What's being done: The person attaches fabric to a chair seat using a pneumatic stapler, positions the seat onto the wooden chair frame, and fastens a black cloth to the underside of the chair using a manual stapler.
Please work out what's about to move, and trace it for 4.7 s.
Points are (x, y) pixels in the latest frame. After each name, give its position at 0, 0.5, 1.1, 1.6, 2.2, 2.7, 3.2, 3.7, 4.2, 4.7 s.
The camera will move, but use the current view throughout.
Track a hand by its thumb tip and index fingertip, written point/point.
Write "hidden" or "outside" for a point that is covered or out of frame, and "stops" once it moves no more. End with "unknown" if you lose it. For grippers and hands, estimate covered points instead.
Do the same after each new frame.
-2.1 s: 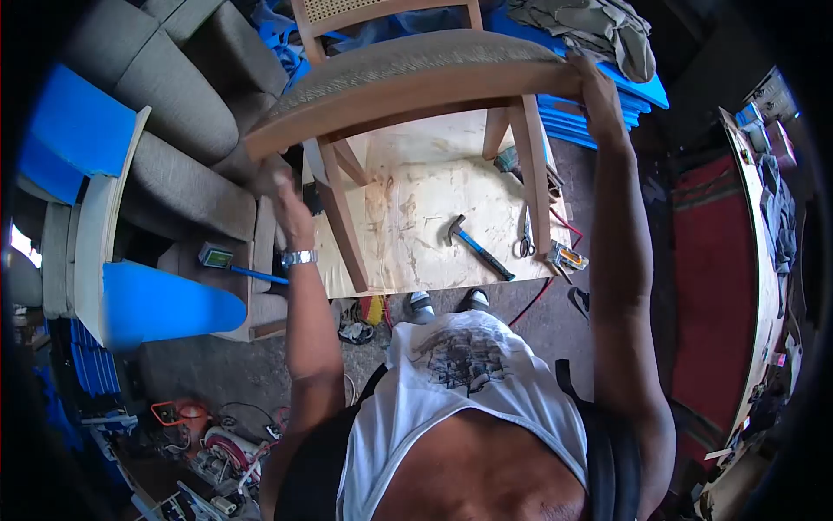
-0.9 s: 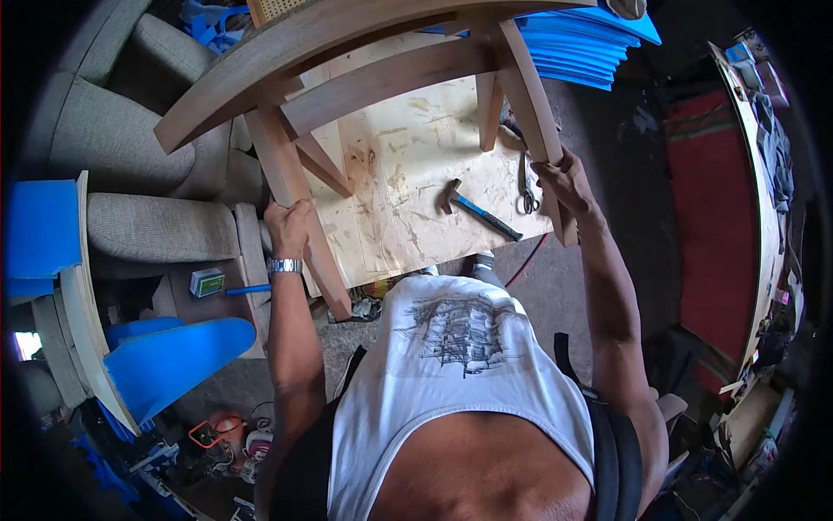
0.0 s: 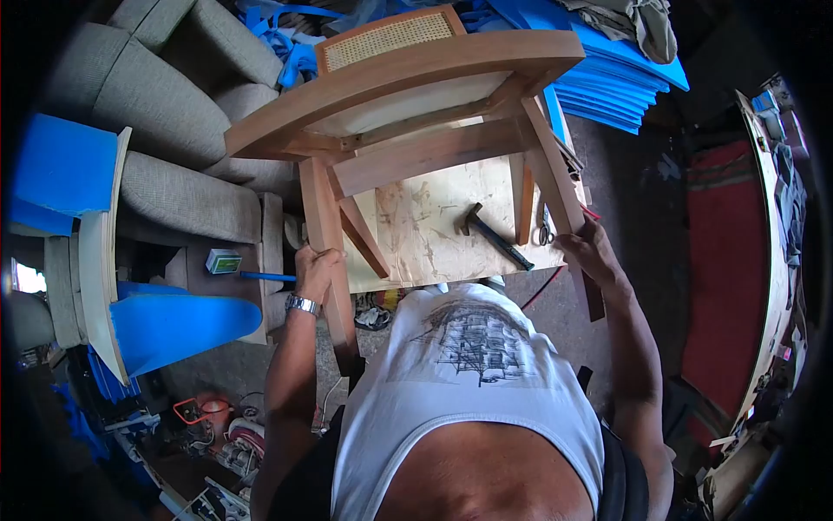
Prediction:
wooden chair with cane back: (416, 124) (416, 141) (447, 136) (415, 127) (414, 116) (413, 105) (384, 62) (368, 51) (415, 131) (399, 171)
left hand: (340, 255)/(335, 245) (346, 262)/(339, 254) (336, 118)/(292, 84) (352, 72)/(311, 54) (368, 79)/(330, 46) (373, 71)/(357, 35) (289, 60)/(257, 46) (301, 116)/(278, 133) (438, 206)/(450, 207) (422, 235)/(448, 235)
right hand: (559, 236)/(559, 219) (554, 237)/(558, 216) (608, 246)/(595, 218) (565, 238)/(547, 224) (450, 153)/(443, 152) (457, 142)/(451, 135) (447, 71)/(446, 67) (414, 13)/(425, 16) (393, 108)/(374, 100) (371, 183)/(361, 176)

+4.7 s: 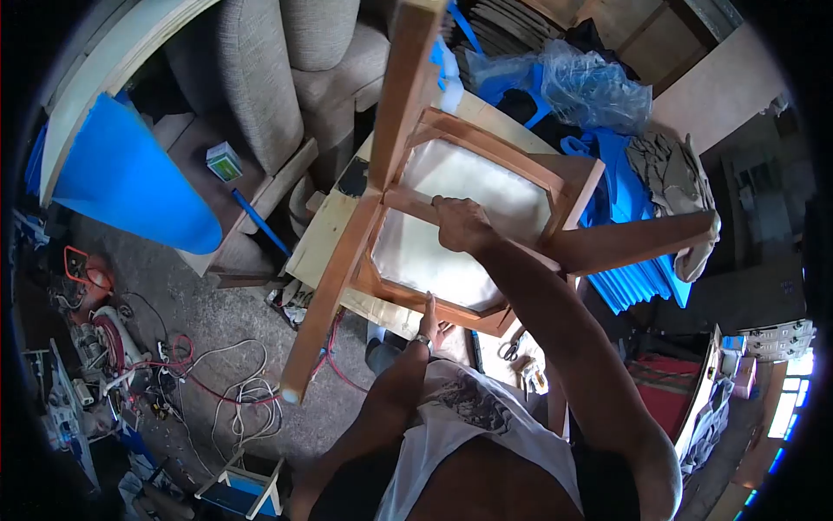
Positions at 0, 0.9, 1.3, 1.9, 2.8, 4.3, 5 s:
wooden chair with cane back: (462, 228) (444, 218) (427, 220) (442, 232) (425, 216) stops
claw hammer with blue and black handle: (476, 349) (476, 349) (468, 335) (483, 331) (506, 324) stops
left hand: (428, 291)/(440, 303) (428, 291)/(426, 297) (425, 296)/(422, 301) (425, 304)/(417, 309) (368, 374)/(357, 371) (333, 446)/(328, 438) outside
right hand: (448, 223)/(441, 208) (493, 373)/(503, 364) (472, 355)/(474, 354) (491, 385)/(496, 380) (485, 430)/(483, 430) (491, 439)/(487, 431) (506, 500)/(504, 498)

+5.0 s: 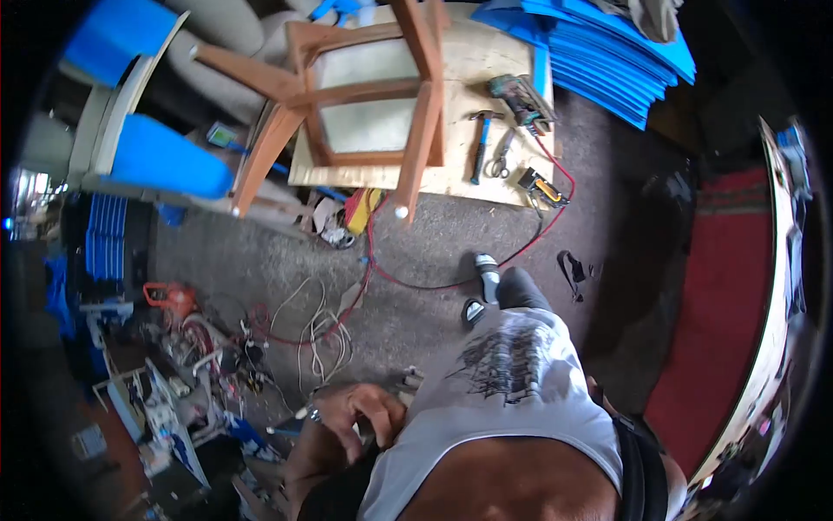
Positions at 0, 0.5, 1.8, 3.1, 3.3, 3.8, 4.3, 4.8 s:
black cloth: hidden hidden hidden outside outside outside (581, 8) (726, 221)
left hand: (353, 463)/(386, 449) (576, 460)/(574, 445) (722, 160)/(717, 161) outside outside outside/(475, 7) (702, 41)/(669, 27) unknown
right hand: (577, 370)/(575, 369) (627, 357)/(625, 357) (684, 213)/(681, 216) (652, 76)/(653, 80) (650, 68)/(650, 72) (640, 69)/(641, 72) (657, 120)/(656, 125) (644, 134)/(634, 129)

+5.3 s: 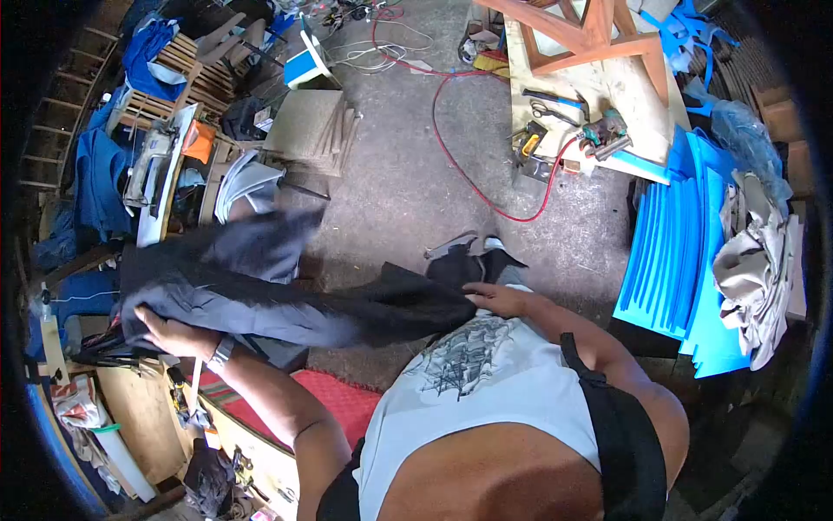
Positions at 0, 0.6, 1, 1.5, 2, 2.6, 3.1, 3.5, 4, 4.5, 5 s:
black cloth: (286, 293) (304, 99) (283, 32) outside outside outside outside outside (410, 17) (394, 8) outside
left hand: (136, 306)/(146, 308) (312, 94)/(308, 77) outside/(210, 2) (343, 8)/outside outside outside outside/(403, 5) (425, 6)/(428, 13) (421, 50)/(416, 63) (418, 33)/(413, 40) outside
right hand: (468, 303)/(465, 291) (409, 199)/(414, 169) (376, 112)/(371, 107) outside outside outside outside outside outside outside outside

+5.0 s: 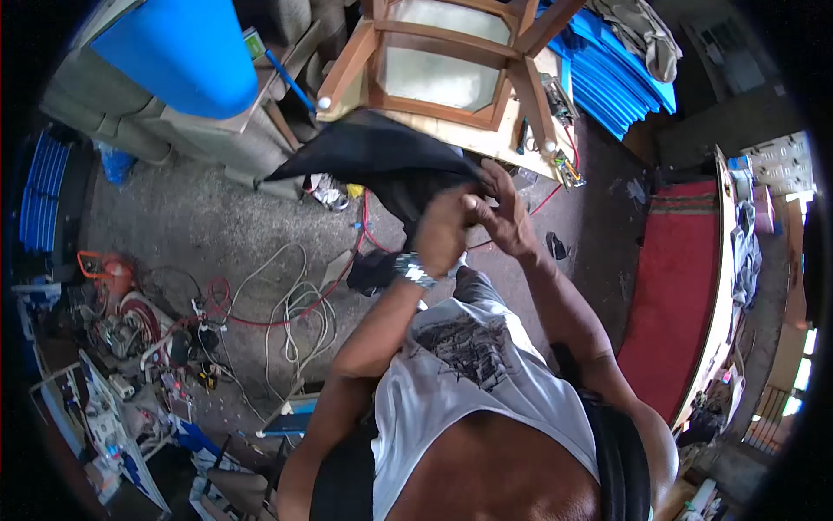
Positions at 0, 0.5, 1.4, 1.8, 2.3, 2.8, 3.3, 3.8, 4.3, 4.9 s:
black cloth: (391, 163) (495, 226) (512, 166) (418, 77) (518, 61) (460, 135) (453, 113) (447, 78) stops
left hand: (471, 225)/(474, 217) (433, 201)/(388, 149) outside unknown
right hand: (467, 202)/(484, 165) (559, 186)/(538, 176) (555, 8)/outside (611, 44)/(598, 14) unknown

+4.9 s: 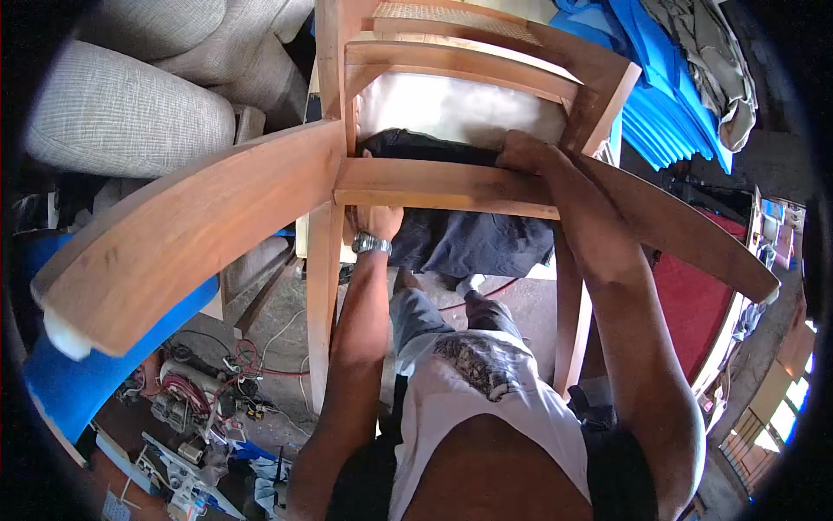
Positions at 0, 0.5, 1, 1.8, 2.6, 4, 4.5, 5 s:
black cloth: (462, 228) (486, 234) (491, 159) (485, 218) (496, 237) (518, 177) (516, 176) (516, 170)
left hand: (402, 185)/(379, 158) (470, 153)/(473, 122) (387, 73)/(381, 66) (538, 110)/(532, 54) (598, 127)/(589, 115) (589, 135)/(590, 128) (611, 116)/(590, 117) (547, 154)/(568, 106)
right hand: (495, 163)/(501, 150) (483, 140)/(488, 118) (602, 98)/(596, 101) (610, 111)/(604, 96) (552, 219)/(555, 207) (574, 146)/(580, 141) (589, 140)/(584, 140) (600, 143)/(593, 146)

